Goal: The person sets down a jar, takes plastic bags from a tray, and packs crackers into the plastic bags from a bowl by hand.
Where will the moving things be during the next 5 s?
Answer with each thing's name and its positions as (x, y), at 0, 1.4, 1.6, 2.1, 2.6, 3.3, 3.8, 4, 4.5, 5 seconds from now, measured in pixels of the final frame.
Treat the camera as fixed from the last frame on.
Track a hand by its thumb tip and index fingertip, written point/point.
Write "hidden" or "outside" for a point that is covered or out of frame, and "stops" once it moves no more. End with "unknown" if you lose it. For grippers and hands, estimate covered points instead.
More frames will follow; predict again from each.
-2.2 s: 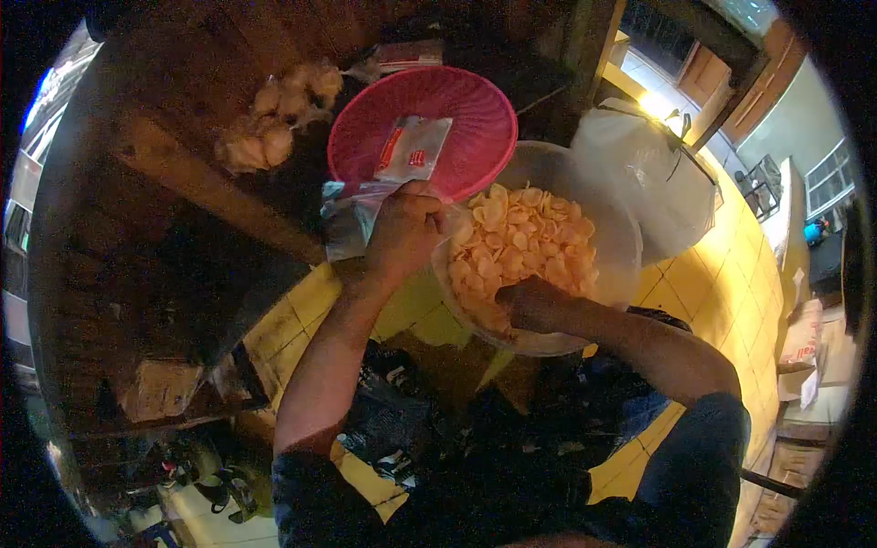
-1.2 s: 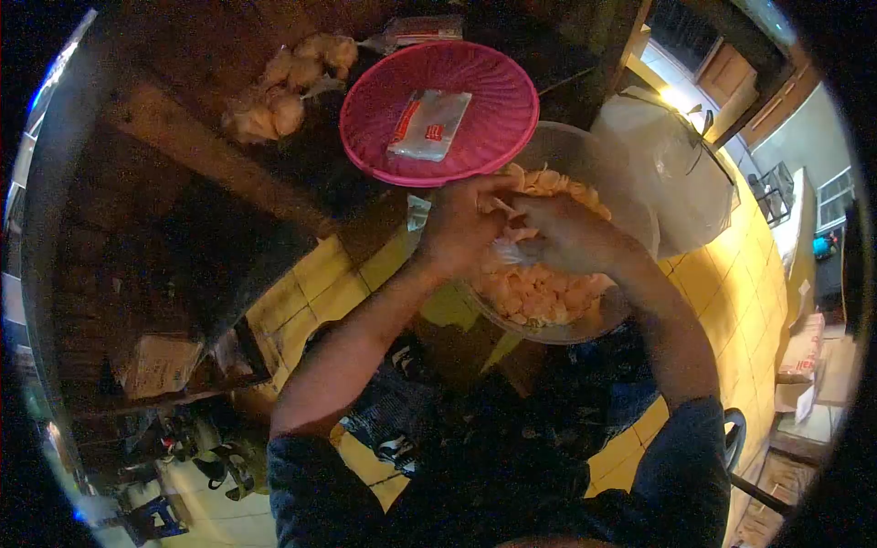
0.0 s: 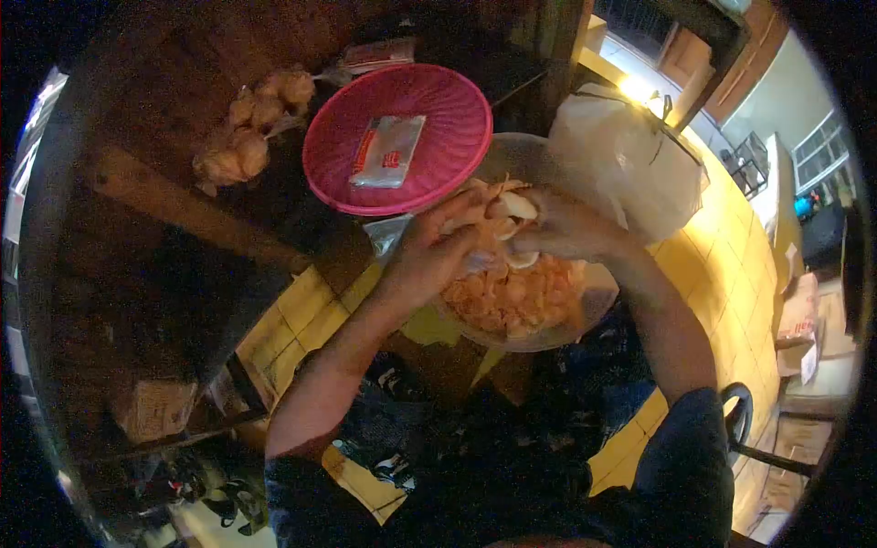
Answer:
clear plastic cracker bag: (438, 238) (463, 220) (462, 231) (484, 254) (494, 266) (501, 245) (453, 217) (373, 191) (427, 198) (399, 181)
left hand: (481, 230)/(482, 198) (462, 210)/(460, 166) (462, 190)/(461, 162) (513, 233)/(496, 173) (521, 229)/(522, 219) (506, 253)/(499, 205) (450, 221)/(487, 231) (407, 191)/(451, 196) (452, 209)/(484, 222) (397, 198)/(467, 218)
right hand: (514, 248)/(502, 223) (491, 202)/(490, 170) (473, 229)/(472, 177) (498, 190)/(489, 178) (541, 120)/(522, 117) (490, 163)/(472, 155) (470, 322)/(448, 315) (480, 294)/(470, 267) (486, 302)/(468, 278) (453, 312)/(434, 294)

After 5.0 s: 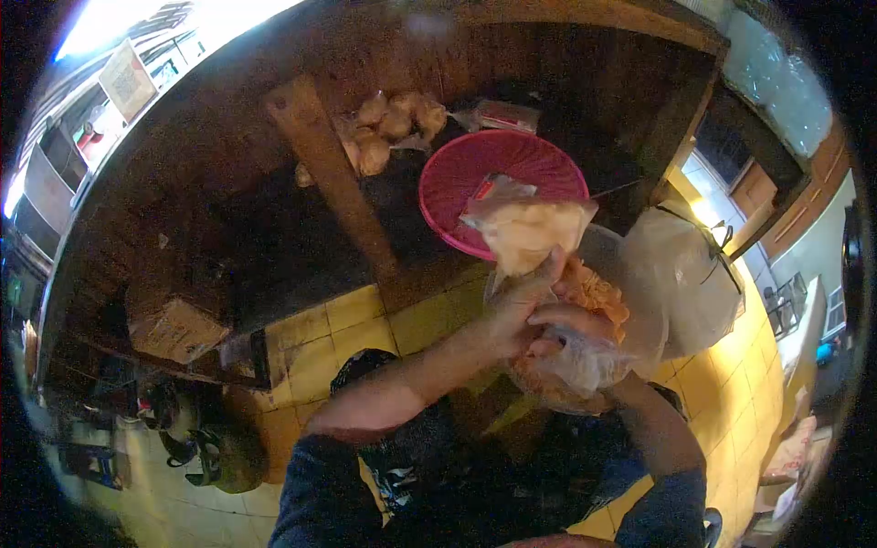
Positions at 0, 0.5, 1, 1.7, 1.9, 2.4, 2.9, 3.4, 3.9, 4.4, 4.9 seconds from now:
clear plastic cracker bag: (532, 236) (499, 222) (564, 325) (560, 300) (550, 317) (562, 290) (568, 356) (597, 338) (583, 380) (540, 345) hidden
left hand: (525, 248)/(569, 282) (508, 234)/(534, 268) (551, 339)/(539, 342) (564, 307)/(561, 290) (555, 301)/(557, 280) (557, 299)/(555, 274) (554, 319)/(552, 307) (602, 319)/(609, 299) (579, 344)/(583, 326) (542, 331)/(540, 322) (479, 220)/(480, 205)
right hand: (536, 349)/(526, 331) (602, 270)/(589, 277) (561, 316)/(551, 307) (570, 291)/(571, 263) (562, 295)/(572, 250) (572, 290)/(579, 258) (575, 320)/(587, 293) (611, 342)/(615, 316) (606, 340)/(601, 331) (599, 281)/(591, 287) (567, 310)/(565, 302)

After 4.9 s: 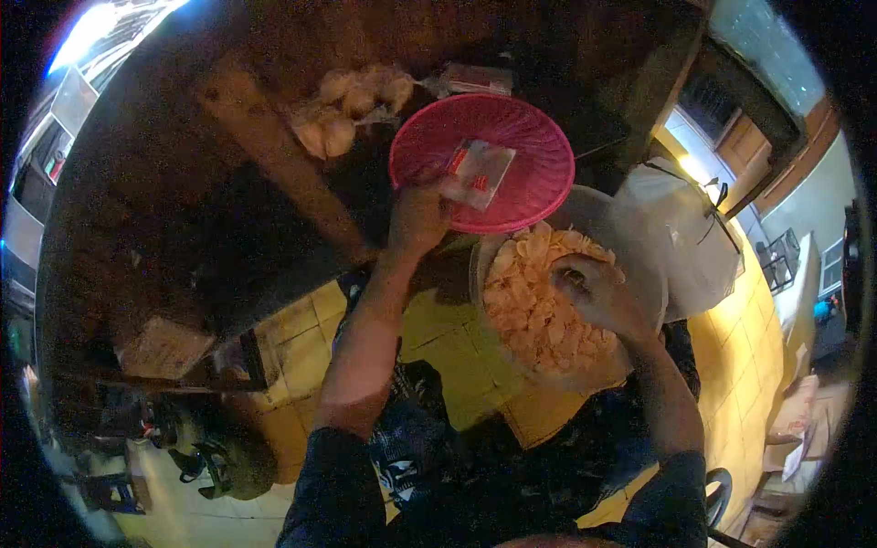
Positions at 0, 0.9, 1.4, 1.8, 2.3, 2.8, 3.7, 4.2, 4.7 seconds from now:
clear plastic cracker bag: hidden hidden hidden (557, 238) (569, 314) (538, 280) (504, 225) (518, 232) (518, 226)
red-labelled pack of plastic bags: (478, 173) (482, 183) (524, 200) (492, 177) (484, 173) stops
left hand: (456, 192)/(455, 175) (481, 215)/(492, 190) (503, 217)/(504, 186) (479, 204)/(481, 181) (578, 273)/(588, 251) (533, 246)/(525, 242) (577, 298)/(570, 272) (557, 273)/(565, 257) (564, 269)/(551, 256)
right hand: (560, 281)/(557, 272) (488, 220)/(486, 202) (508, 212)/(511, 203) (603, 199)/(598, 201) (588, 260)/(588, 250) (555, 326)/(574, 239) (600, 249)/(554, 254) (560, 289)/(572, 260) (559, 292)/(564, 283)

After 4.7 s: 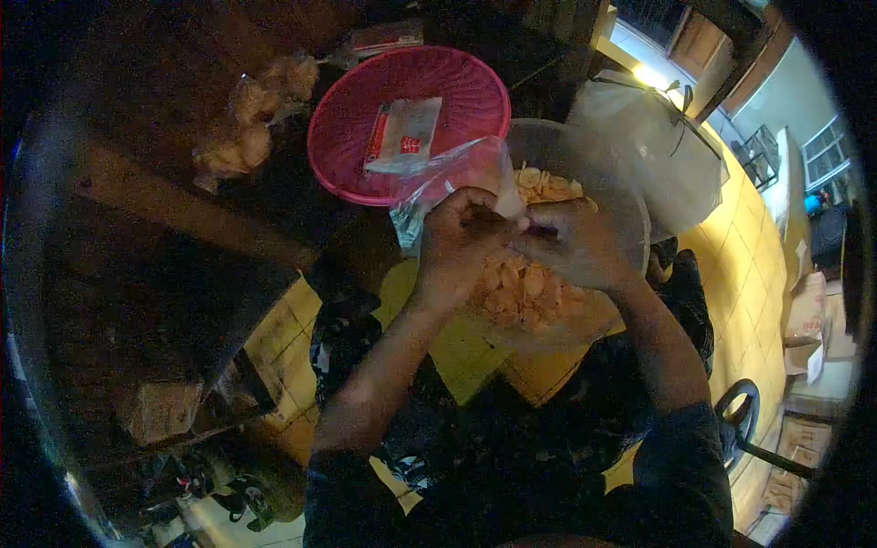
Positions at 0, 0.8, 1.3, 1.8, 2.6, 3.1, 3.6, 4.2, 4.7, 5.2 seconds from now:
clear plastic cracker bag: (449, 185) (426, 202) (464, 228) (472, 232) (427, 265) (462, 241) (464, 225) (472, 229) (494, 254) (489, 272)
left hand: (516, 221)/(497, 209) (464, 214)/(465, 189) (470, 220)/(474, 213) (467, 222)/(484, 215) (531, 255)/(532, 216) (488, 217)/(491, 194) (441, 200)/(460, 197) (465, 202)/(468, 195) (523, 221)/(519, 197) (500, 210)/(504, 190)
right hand: (515, 248)/(520, 236) (544, 245)/(549, 207) (526, 322)/(521, 293) (528, 338)/(517, 308) (524, 279)/(510, 243) (523, 217)/(516, 197) (533, 338)/(525, 287) (544, 302)/(535, 280) (522, 242)/(513, 202) (553, 201)/(550, 170)

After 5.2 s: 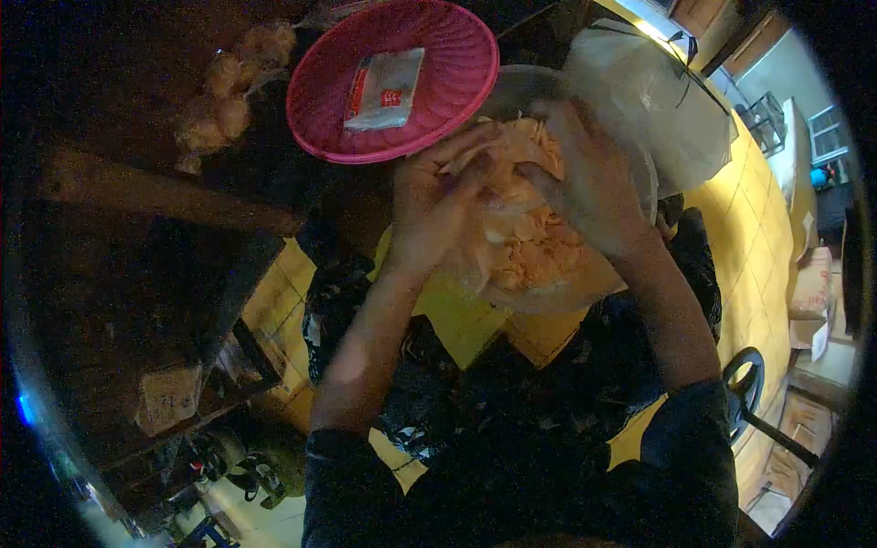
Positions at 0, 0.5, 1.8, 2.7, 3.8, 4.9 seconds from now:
clear plastic cracker bag: (480, 226) (495, 191) (535, 233) (445, 107) (519, 216) (509, 176)
left hand: (489, 158)/(492, 136) (480, 148)/(491, 114) (553, 217)/(533, 189) (429, 137)/(468, 160) (508, 198)/(496, 193) (515, 189)/(502, 163)
right hand: (548, 147)/(543, 113) (533, 178)/(521, 135) (520, 159)/(516, 151) (541, 121)/(534, 151) (511, 157)/(520, 150) (524, 161)/(528, 128)

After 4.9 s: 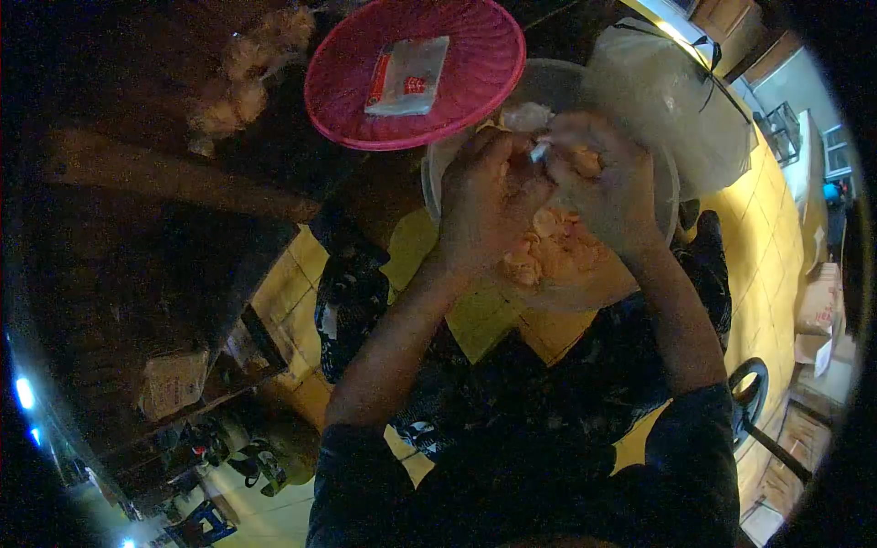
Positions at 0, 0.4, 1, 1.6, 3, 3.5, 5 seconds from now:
clear plastic cracker bag: (539, 171) (543, 185) (544, 187) (559, 184) hidden hidden hidden
red-labelled pack of plastic bags: (407, 77) (407, 77) (407, 77) (407, 77) (413, 66) (414, 86) (453, 93)
left hand: (544, 186)/(531, 158) (547, 186)/(530, 158) (534, 173)/(514, 164) (542, 174)/(545, 155) (400, 116)/(390, 93) (391, 113)/(376, 84) (482, 135)/(481, 105)
right hand: (554, 157)/(559, 124) (559, 169)/(559, 124) (552, 170)/(554, 150) (570, 136)/(555, 129) (544, 218)/(542, 208) (477, 397)/(459, 388) (521, 130)/(502, 98)

